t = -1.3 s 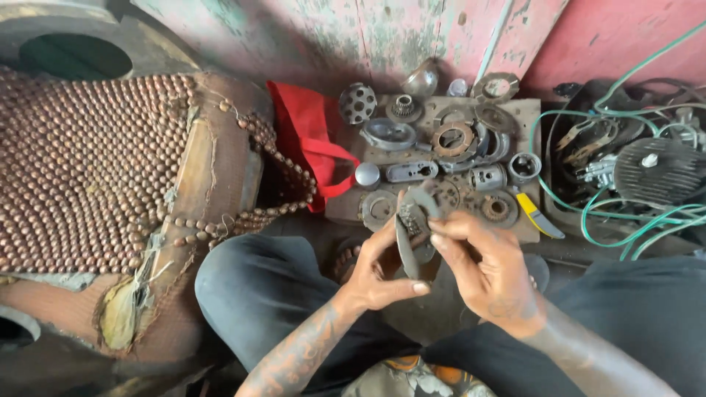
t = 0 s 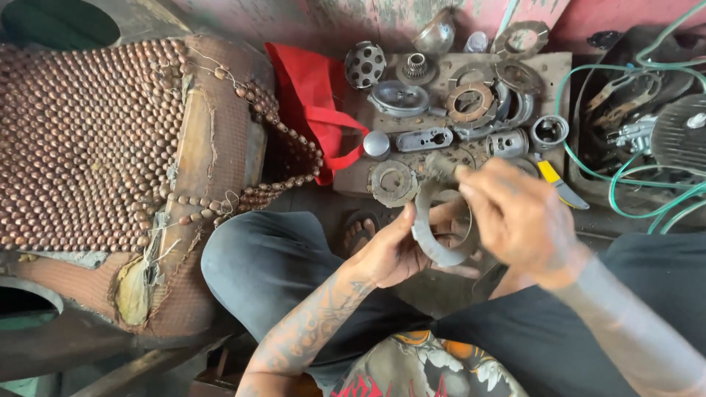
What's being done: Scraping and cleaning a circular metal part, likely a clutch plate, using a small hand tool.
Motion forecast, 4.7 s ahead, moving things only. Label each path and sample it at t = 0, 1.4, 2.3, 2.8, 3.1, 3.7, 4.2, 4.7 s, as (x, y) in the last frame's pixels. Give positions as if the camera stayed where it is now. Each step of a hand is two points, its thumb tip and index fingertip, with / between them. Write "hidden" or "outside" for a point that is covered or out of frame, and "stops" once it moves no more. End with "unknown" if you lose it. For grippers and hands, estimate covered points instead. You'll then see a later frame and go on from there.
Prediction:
gray ring-shaped clutch plate: (445, 223) (420, 223) (424, 241) (409, 228) (423, 228) stops
wire brush with yellow handle: (469, 180) (493, 183) (490, 200) (456, 198) (449, 207) (444, 225) (458, 188) (451, 223)
left hand: (409, 207)/(469, 206) (369, 186)/(461, 220) (410, 326)/(420, 177) (400, 295)/(418, 169) (428, 287)/(439, 187) (416, 263)/(440, 231) (422, 265)/(448, 199) (439, 288)/(444, 197)
right hand: (466, 182)/(459, 191) (467, 194)/(474, 160) (464, 207)/(470, 175) (459, 207)/(451, 180) (445, 218)/(453, 231) (441, 229)/(433, 241) (454, 191)/(451, 208) (443, 226)/(445, 243)

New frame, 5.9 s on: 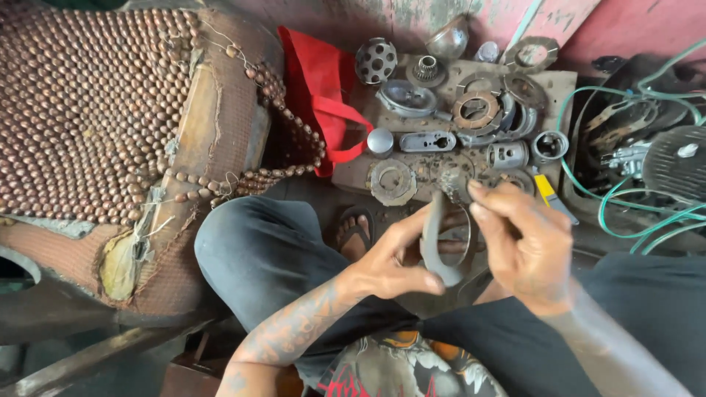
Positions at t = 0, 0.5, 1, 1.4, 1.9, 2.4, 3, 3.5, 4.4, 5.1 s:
gray ring-shaped clutch plate: (449, 237) (443, 227) (423, 207) (421, 214) (428, 225) (431, 225) (405, 199) (402, 201) (407, 203) (406, 218)
wire brush with yellow handle: (480, 196) (466, 223) (613, 144) (598, 149) (555, 182) (483, 183) (490, 166) (489, 190) (493, 182) (495, 198)
left hand: (441, 286)/(467, 202) (422, 247)/(459, 212) (374, 189)/(462, 185) (372, 181)/(466, 207) (386, 196)/(468, 207) (404, 202)/(460, 211) (388, 194)/(430, 163) (411, 233)/(415, 165) (389, 228)/(424, 173) (376, 236)/(433, 194)
right hand: (478, 208)/(476, 195) (460, 227)/(461, 242) (628, 149)/(632, 138) (607, 155)/(609, 138) (542, 186)/(549, 175) (459, 188)/(462, 190) (465, 166)/(464, 169) (471, 195)/(478, 194) (467, 180)/(471, 189) (475, 197)/(477, 189)

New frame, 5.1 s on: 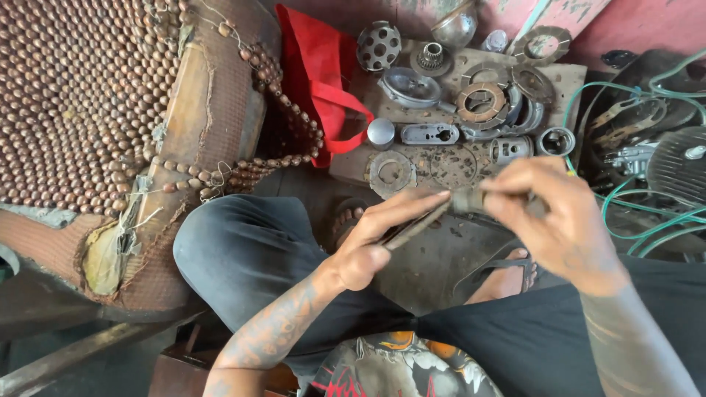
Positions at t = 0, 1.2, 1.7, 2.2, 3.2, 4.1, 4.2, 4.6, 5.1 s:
gray ring-shaped clutch plate: (417, 224) (430, 232) (404, 204) (398, 198) (417, 222) (422, 238) (419, 237) (418, 224) (418, 207)
wire brush with yellow handle: (510, 203) (547, 190) (625, 278) (578, 239) (499, 225) (492, 240) (506, 207) (529, 207) (500, 213)
left hand: (386, 246)/(445, 198) (411, 213)/(445, 211) (387, 185)/(419, 179) (382, 182)/(413, 179) (416, 193)/(430, 196) (431, 210)/(439, 220) (428, 208)/(439, 217) (420, 195)/(433, 204) (412, 182)/(420, 193)
right hand: (488, 201)/(491, 192) (504, 191)/(495, 184) (629, 289)/(636, 288) (508, 282)/(609, 250) (481, 234)/(484, 221) (479, 252)/(480, 242) (486, 214)/(488, 203) (510, 206)/(515, 201) (477, 216)/(488, 215)

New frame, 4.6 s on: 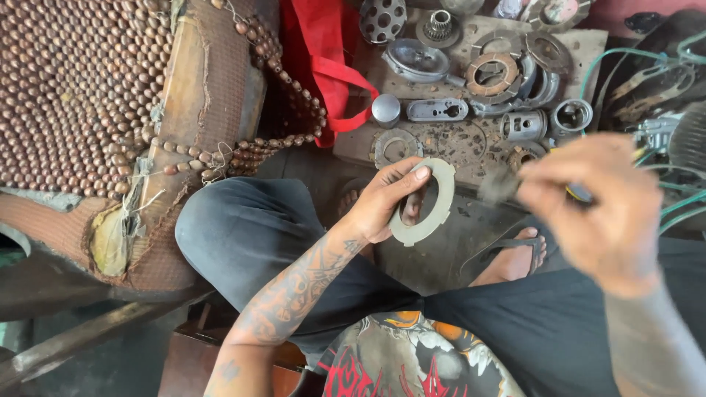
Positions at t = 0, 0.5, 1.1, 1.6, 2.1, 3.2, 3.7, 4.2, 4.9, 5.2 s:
gray ring-shaped clutch plate: (421, 202) (422, 183) (418, 180) (429, 163) (424, 158) (432, 160) (430, 186) (452, 207) (460, 239) (453, 230)
wire brush with yellow handle: (541, 182) (509, 189) (480, 198) (540, 166) (484, 192) (498, 175) (527, 175) (537, 189) (520, 190) (540, 171)
left hand: (424, 171)/(438, 180) (416, 157)/(424, 169) (412, 157)/(420, 169) (400, 155)/(411, 159) (398, 155)/(415, 155) (411, 181)/(401, 175) (417, 246)/(427, 165) (441, 278)/(449, 248) (419, 256)/(490, 188) (431, 288)/(462, 164)
right hand: (520, 181)/(526, 176) (484, 192)/(496, 191) (462, 205)/(466, 190) (520, 159)/(527, 154) (468, 193)/(473, 188) (481, 175)/(492, 174) (536, 188)/(546, 190) (508, 199)/(498, 171) (496, 200)/(550, 213) (545, 173)/(541, 200)

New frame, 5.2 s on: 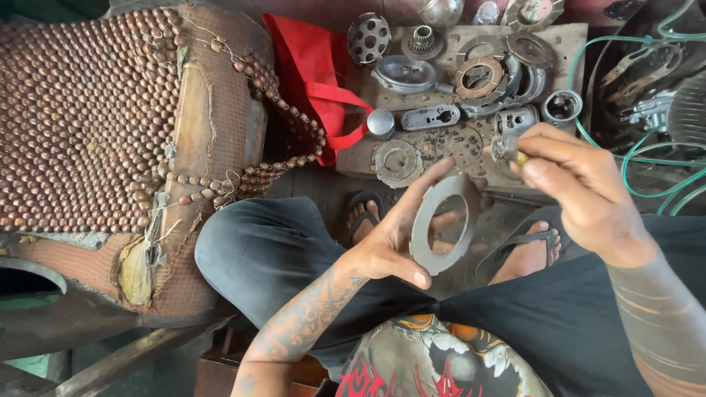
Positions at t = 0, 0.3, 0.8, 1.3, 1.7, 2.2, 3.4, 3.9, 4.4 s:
gray ring-shaped clutch plate: (445, 224) (442, 218) (448, 221) (448, 222) (451, 218) (447, 215) (451, 217) (449, 215) (427, 234)
wire brush with yellow handle: (521, 159) (504, 178) (501, 175) (485, 189) (491, 181) (486, 197) (488, 191) (492, 176) (594, 154)
left hand: (428, 279)/(449, 162) (433, 274)/(441, 161) (437, 269)/(442, 164) (434, 269)/(440, 168) (440, 262)/(443, 166) (439, 261)/(440, 164) (439, 261)/(442, 162) (440, 256)/(442, 161) (369, 250)/(455, 181)
right hand: (525, 160)/(527, 186) (484, 185)/(492, 179) (480, 183)/(495, 179) (467, 205)/(483, 199) (471, 184)/(484, 187) (457, 209)/(475, 209) (463, 201)/(485, 203) (471, 179)/(494, 187) (592, 154)/(588, 137)

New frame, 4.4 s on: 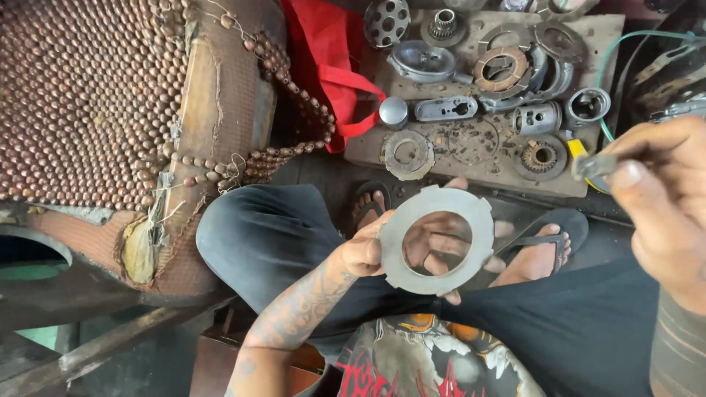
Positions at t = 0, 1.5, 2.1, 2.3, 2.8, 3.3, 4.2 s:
gray ring-shaped clutch plate: (436, 240) (432, 175) (431, 150) (419, 161) (493, 81) (456, 88) (368, 111)
wire brush with yellow handle: (623, 165) (617, 98) (494, 177) (516, 207) (623, 112) (531, 175) (519, 166)
left hand: (374, 254)/(469, 184) (391, 172)/(449, 151) (404, 127)/(417, 99) (379, 137)/(401, 155) (397, 112)/(401, 84) (381, 73)/(485, 52) (334, 109)/(363, 63)
right hand: (622, 165)/(619, 146) (595, 96)/(613, 96) (478, 171)/(485, 167) (463, 183)/(480, 167) (568, 59)/(584, 54) (486, 122)/(492, 117) (500, 172)/(481, 152)

